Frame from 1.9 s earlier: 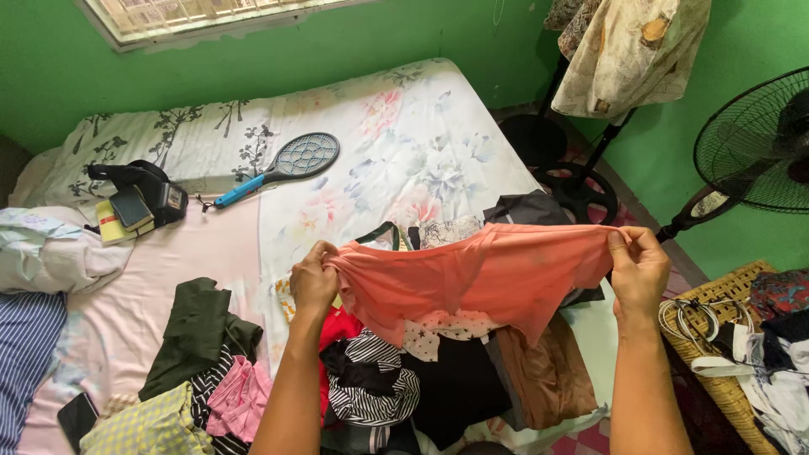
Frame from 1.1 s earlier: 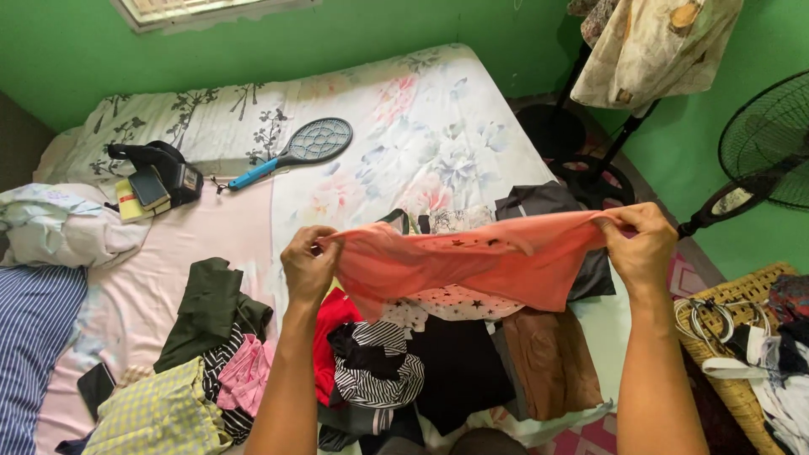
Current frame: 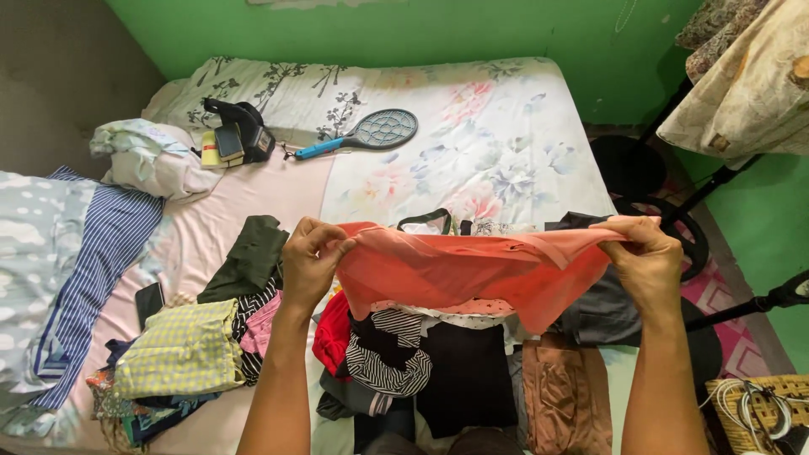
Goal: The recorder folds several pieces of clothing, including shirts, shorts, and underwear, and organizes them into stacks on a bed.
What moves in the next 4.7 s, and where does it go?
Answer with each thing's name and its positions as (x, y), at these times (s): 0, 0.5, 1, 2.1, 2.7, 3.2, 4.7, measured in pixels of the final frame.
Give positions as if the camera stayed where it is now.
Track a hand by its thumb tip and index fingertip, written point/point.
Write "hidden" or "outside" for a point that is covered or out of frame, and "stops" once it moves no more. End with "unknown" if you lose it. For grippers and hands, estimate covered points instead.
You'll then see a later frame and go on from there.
salmon pink shirt: (470, 272) (488, 282) (460, 307) (436, 285) (448, 288) (467, 287) (445, 358)
left hand: (356, 243)/(345, 239) (354, 249)/(341, 252) (349, 265)/(336, 251) (429, 255)/(444, 238) (407, 260)/(390, 239) (418, 299)/(426, 283) (392, 379)/(405, 359)
right hand: (594, 235)/(599, 221) (610, 257)/(623, 240) (650, 278)/(643, 288) (458, 257)/(457, 252) (519, 283)/(513, 272) (484, 322)/(506, 297) (487, 412)/(489, 394)

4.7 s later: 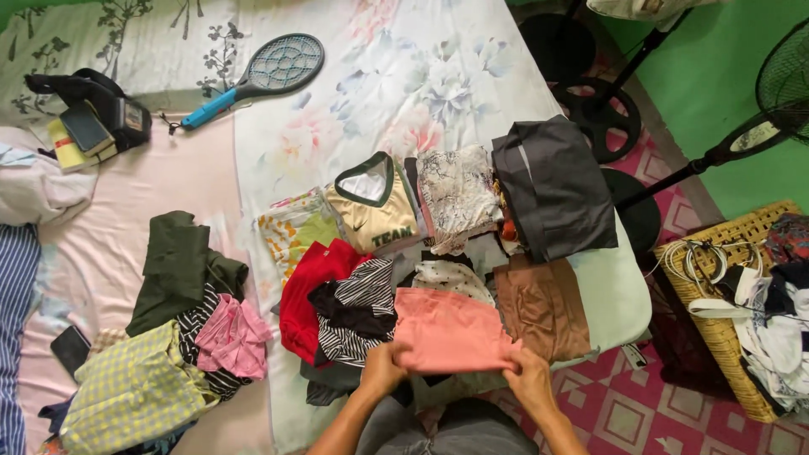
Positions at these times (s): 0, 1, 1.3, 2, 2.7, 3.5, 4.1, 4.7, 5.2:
salmon pink shirt: (451, 331) (453, 258) (449, 227) (373, 155) (377, 190) stops
black-and-white striped shorts: (354, 312) (354, 312) (354, 312) (354, 312) (387, 303) (440, 247) (428, 259) (449, 263) (450, 271)
left hand: (403, 368)/(410, 342) (457, 290)/(457, 290) (446, 263)/(444, 244) (376, 210)/(362, 206) (350, 297)/(340, 289) (351, 294)/(355, 244) (351, 200)/(351, 189) (425, 250)/(433, 216) (446, 304)/(440, 252)
right hand: (505, 368)/(502, 351) (489, 302)/(478, 313) (500, 274)/(471, 288) (416, 201)/(423, 181) (411, 301)/(408, 288) (489, 233)/(483, 218) (499, 269)/(495, 245) (444, 302)/(450, 248) (464, 249)/(464, 237)

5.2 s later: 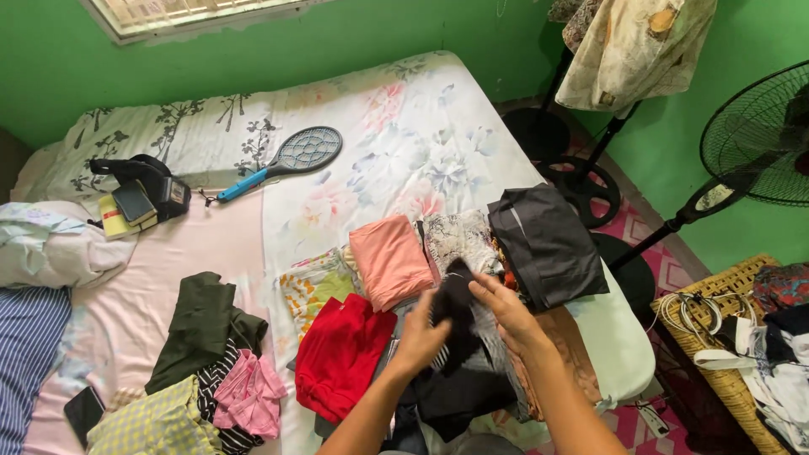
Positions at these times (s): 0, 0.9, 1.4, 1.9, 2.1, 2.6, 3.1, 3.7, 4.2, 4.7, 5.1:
black-and-white striped shorts: (458, 318) (446, 317) (455, 328) (463, 307) (461, 298) (469, 297) (473, 292) (474, 333) (476, 308) (482, 325) (466, 336)
left hand: (458, 340)/(449, 292) (388, 310)/(394, 289) (405, 292)/(389, 274) (350, 279)/(354, 268) (345, 270)/(345, 263) (362, 267)/(384, 264) (383, 257)/(374, 250) (449, 271)/(463, 270) (455, 305)/(454, 291) (432, 332)/(443, 313) (433, 322)/(440, 327)
right hand: (471, 287)/(469, 280) (494, 347)/(493, 326) (505, 326)/(510, 295) (557, 286)/(553, 271) (567, 270)/(572, 260) (573, 268)/(572, 254) (587, 277)/(588, 272) (483, 286)/(482, 277) (513, 291)/(520, 290) (533, 280)/(535, 280) (491, 338)/(486, 332)

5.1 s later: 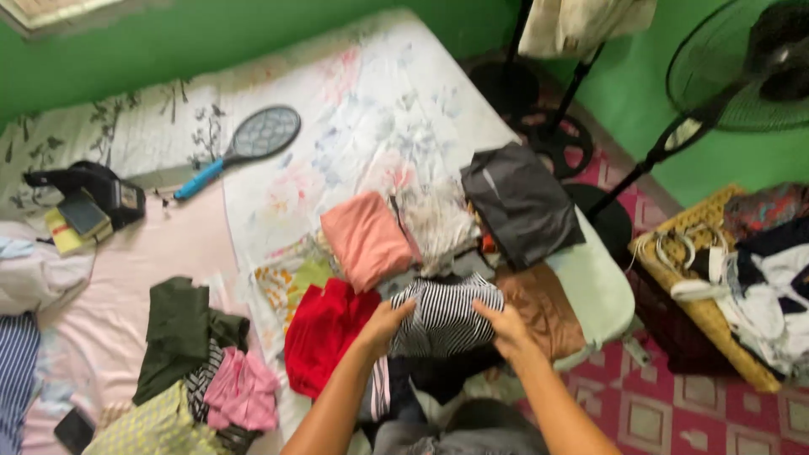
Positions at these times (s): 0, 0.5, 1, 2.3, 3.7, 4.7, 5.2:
black-and-white striped shorts: (445, 316) (458, 280) (438, 362) (439, 332) (543, 289) (540, 318) (540, 318)
red shorts: (324, 335) (324, 335) (324, 335) (324, 335) (324, 335) (383, 300) (445, 280)
left hand: (413, 304)/(421, 307) (415, 292)/(414, 294) (421, 375)/(402, 373) (440, 330)/(444, 336) (397, 315)/(385, 289) (377, 287)/(368, 270) (370, 283)/(366, 255)
right hand: (472, 312)/(467, 306) (491, 287)/(486, 276) (473, 376)/(477, 375) (467, 336)/(470, 345) (512, 289)/(512, 269) (388, 299)/(370, 268) (499, 242)/(498, 233)

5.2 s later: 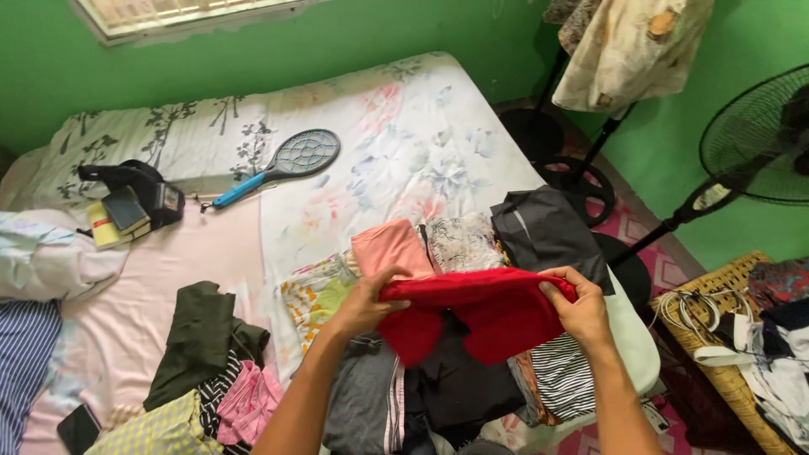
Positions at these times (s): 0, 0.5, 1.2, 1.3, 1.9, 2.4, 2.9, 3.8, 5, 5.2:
red shorts: (474, 311) (475, 306) (529, 304) (537, 317) (649, 314) (583, 311) (549, 295) stops
gray shorts with pink side stripes: (367, 398) (367, 398) (367, 398) (367, 398) (367, 398) (367, 398) (380, 337) (384, 341) (575, 338) (556, 312)
left hand: (409, 306)/(406, 278) (408, 266)/(403, 256) (499, 295)/(496, 260) (517, 301)/(515, 283) (596, 345)/(589, 332) (513, 335)/(499, 315) (417, 398)/(385, 355) (347, 336)/(358, 340) (536, 338)/(530, 324) (519, 319)/(498, 299)
right hand: (541, 281)/(540, 271) (554, 268)/(555, 262) (559, 296)/(543, 254) (574, 297)/(563, 275) (669, 316)/(651, 290) (535, 325)/(542, 291) (472, 341)/(467, 328) (407, 364)/(388, 328) (579, 322)/(577, 302) (539, 298)/(573, 270)

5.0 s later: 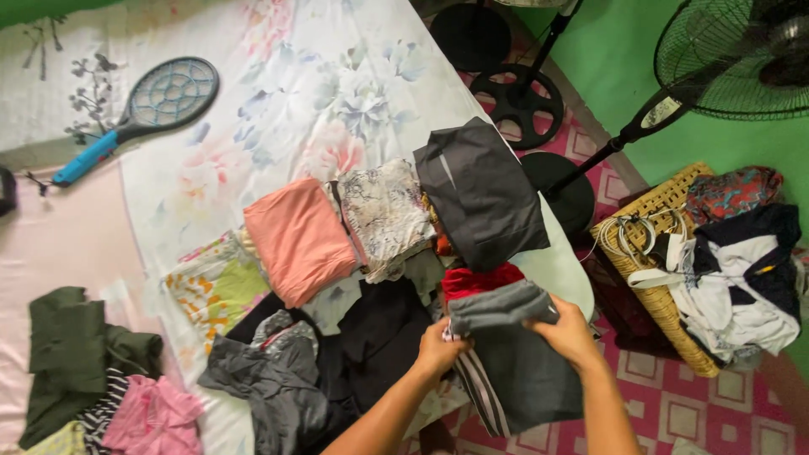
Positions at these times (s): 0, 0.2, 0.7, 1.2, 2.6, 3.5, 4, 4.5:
gray shorts with pink side stripes: (512, 354) (491, 302) (479, 281) outside stops
dark gray shorts with red-and-white waistband: (272, 379) (272, 379) (283, 353) (282, 363) outside outside outside outside
left hand: (471, 345)/(467, 324) (456, 314)/(433, 288) (333, 379)/(290, 365) (288, 394)/(279, 396) (274, 366)/(290, 333) (191, 374)/(151, 366) outside/(193, 450) (165, 436)/(140, 417)
right hand: (519, 326)/(519, 298) (479, 288)/(517, 253) (467, 299)/(471, 277) (337, 414)/(321, 358) (414, 404)/(422, 377) (530, 452)/(490, 443) (510, 406)/(524, 381) (535, 395)/(538, 372)

